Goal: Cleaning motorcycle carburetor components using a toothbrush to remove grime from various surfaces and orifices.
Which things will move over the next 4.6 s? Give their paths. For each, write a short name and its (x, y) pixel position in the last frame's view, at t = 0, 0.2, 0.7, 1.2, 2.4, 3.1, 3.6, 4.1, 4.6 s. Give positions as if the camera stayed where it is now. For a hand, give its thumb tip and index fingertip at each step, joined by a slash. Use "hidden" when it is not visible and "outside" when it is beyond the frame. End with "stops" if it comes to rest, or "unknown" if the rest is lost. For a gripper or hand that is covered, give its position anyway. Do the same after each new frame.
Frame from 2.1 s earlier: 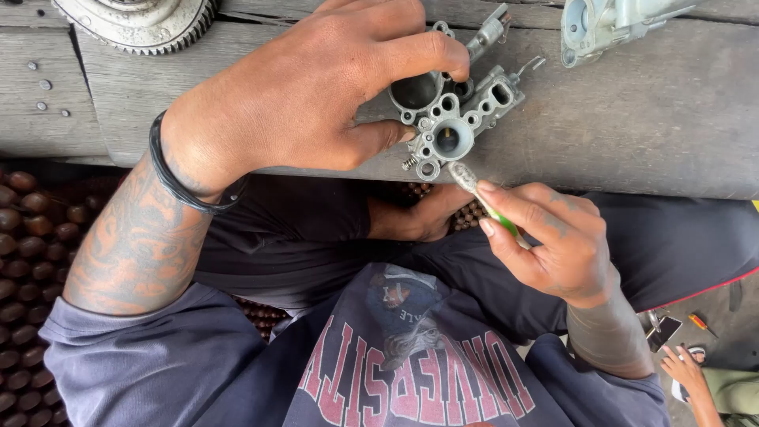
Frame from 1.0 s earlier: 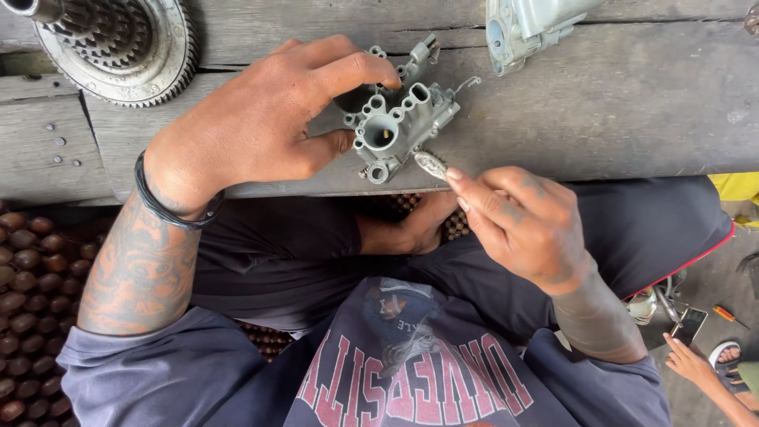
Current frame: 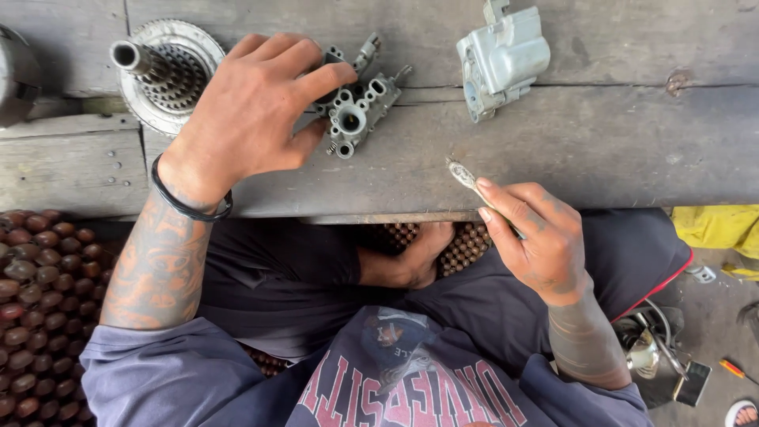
green and white toothbrush: (498, 208) (510, 202) (554, 185) (551, 168) (513, 92) (506, 118) (507, 117) (522, 108) (546, 100)
carburetor body with open bores: (353, 101) (330, 68) (283, 60) (283, 60) (283, 60) (308, 78) (283, 60) (261, 44) (261, 44)
pale gray carburetor with boxy float bowl: (503, 62) (503, 62) (503, 62) (461, 67) (388, 137) (389, 130) (389, 130) (400, 137) (401, 138)
left hand: (314, 122)/(350, 68) (300, 88)/(317, 36) (324, 68)/outside (418, 60)/(467, 35) (369, 173)/(419, 89) (321, 91)/(346, 34) (310, 27)/(294, 21) (370, 168)/(432, 90) (374, 171)/(435, 92)
right hand: (487, 206)/(483, 183) (500, 203)/(500, 174) (540, 190)/(555, 158) (541, 183)/(552, 147) (490, 123)/(484, 113) (479, 145)/(477, 129) (476, 144)/(473, 132) (486, 137)/(483, 127) (517, 127)/(515, 115)

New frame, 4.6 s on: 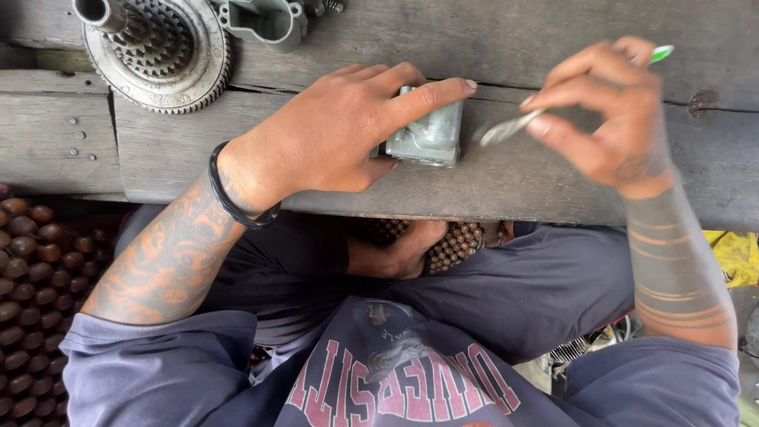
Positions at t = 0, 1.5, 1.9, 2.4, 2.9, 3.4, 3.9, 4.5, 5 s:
green and white toothbrush: (563, 102) (544, 96) (543, 98) (546, 95) (530, 110) (533, 107) (552, 96) (536, 107) (542, 103)
right hand: (530, 126)/(530, 113) (504, 124)/(502, 116) (496, 128)/(498, 121) (499, 125)/(500, 114) (484, 145)/(484, 136) (482, 145)/(479, 134) (496, 129)/(497, 122) (487, 145)/(483, 135) (489, 137)/(490, 129)

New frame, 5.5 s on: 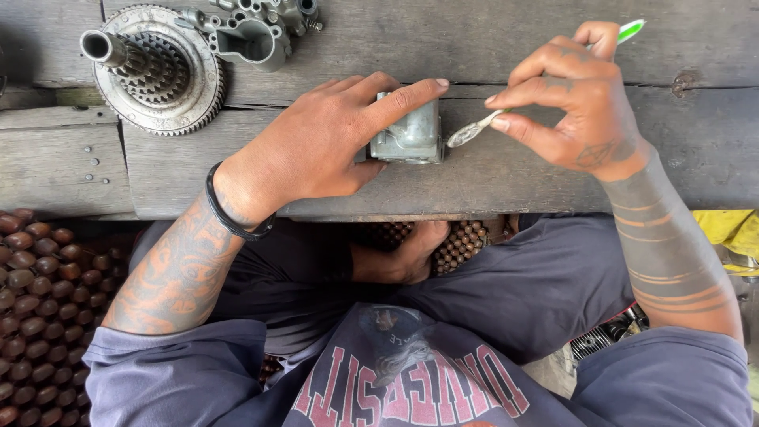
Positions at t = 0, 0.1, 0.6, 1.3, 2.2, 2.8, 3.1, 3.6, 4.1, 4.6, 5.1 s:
green and white toothbrush: (537, 89) (529, 100) (524, 104) (533, 93) (533, 89) (520, 103) (532, 87) (526, 95) (511, 109) (503, 115) (501, 118)
left hand: (363, 163)/(439, 82) (362, 162)/(438, 84) (365, 162)/(436, 83) (363, 164)/(438, 85) (365, 164)/(438, 84) (364, 164)/(437, 82) (363, 165)/(438, 83) (364, 164)/(436, 85) (371, 170)/(436, 84) (379, 171)/(414, 91) (378, 171)/(421, 91)
right hand: (490, 120)/(492, 114) (479, 136)/(480, 127) (477, 144)/(475, 134) (486, 128)/(489, 117) (489, 119)/(490, 106) (474, 138)/(477, 126) (487, 118)/(489, 107) (479, 128)/(481, 116) (470, 143)/(470, 131) (467, 150)/(465, 140) (465, 155)/(464, 145)

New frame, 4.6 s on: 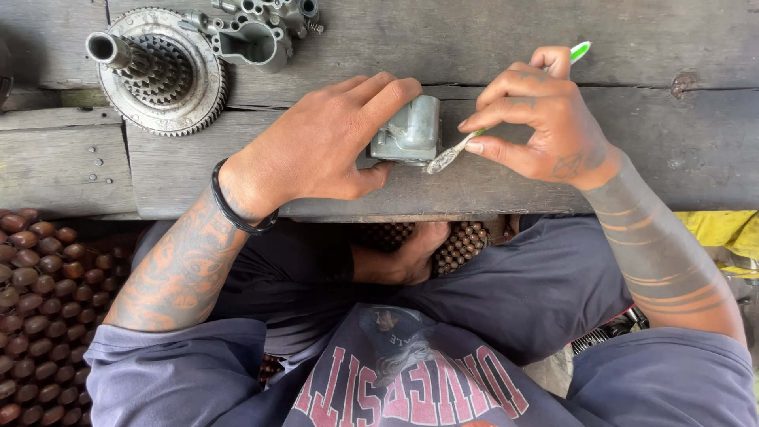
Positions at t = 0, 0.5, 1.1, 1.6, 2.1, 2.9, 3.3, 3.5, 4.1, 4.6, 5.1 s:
green and white toothbrush: (504, 111) (502, 115) (524, 88) (524, 87) (519, 95) (520, 91) (515, 103) (522, 94) (501, 115) (497, 117) (512, 105)
left hand: (380, 169)/(414, 88) (379, 168)/(421, 89) (380, 169)/(426, 83) stops
right hand: (468, 148)/(466, 138) (467, 152)/(465, 142) (484, 116)/(486, 106) (485, 117)/(488, 106) (482, 124)/(484, 114) (483, 118)/(484, 108) (480, 136)/(479, 124) (486, 124)/(487, 112) (471, 151)/(470, 139) (469, 153)/(467, 139) (480, 133)/(477, 124)

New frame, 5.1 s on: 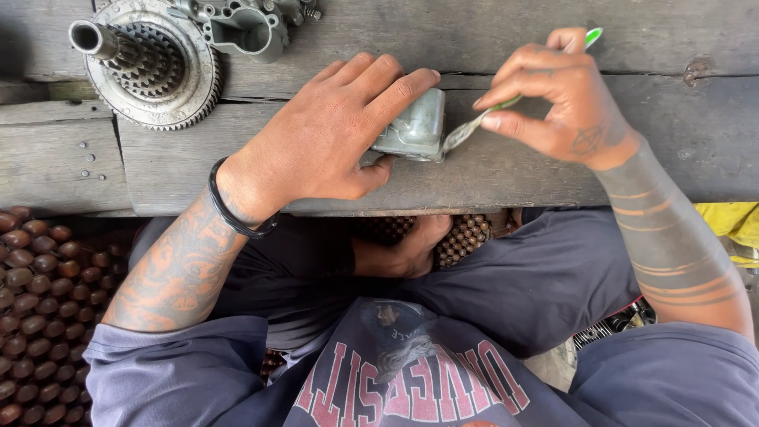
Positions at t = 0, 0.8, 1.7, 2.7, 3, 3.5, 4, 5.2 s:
green and white toothbrush: (519, 95) (505, 112) (517, 105) (531, 79) (529, 80) (530, 91) (537, 91) (532, 96)
right hand: (485, 124)/(482, 114) (471, 150)/(470, 139) (481, 141)/(480, 131) (489, 105)/(492, 98) (488, 108)/(491, 99) (492, 120)/(491, 110) (501, 124)/(502, 115) (493, 126)/(496, 111)

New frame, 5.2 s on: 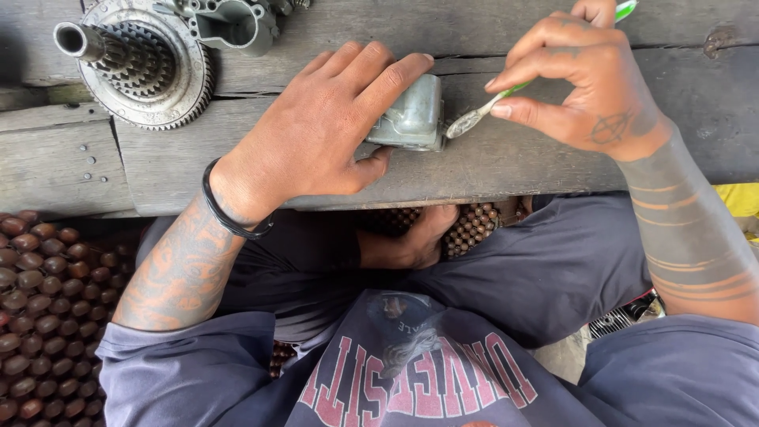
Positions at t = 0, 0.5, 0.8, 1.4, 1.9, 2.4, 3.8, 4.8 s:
green and white toothbrush: (534, 76) (521, 93) (532, 82) (525, 85) (536, 76) (528, 95) (521, 154) (517, 159)
right hand: (494, 111)/(496, 94) (478, 135)/(479, 120) (486, 120)/(489, 105) (478, 127)/(478, 109) (479, 113)/(485, 100) (474, 136)/(477, 121) (477, 155)/(483, 150) (475, 153)/(482, 150)

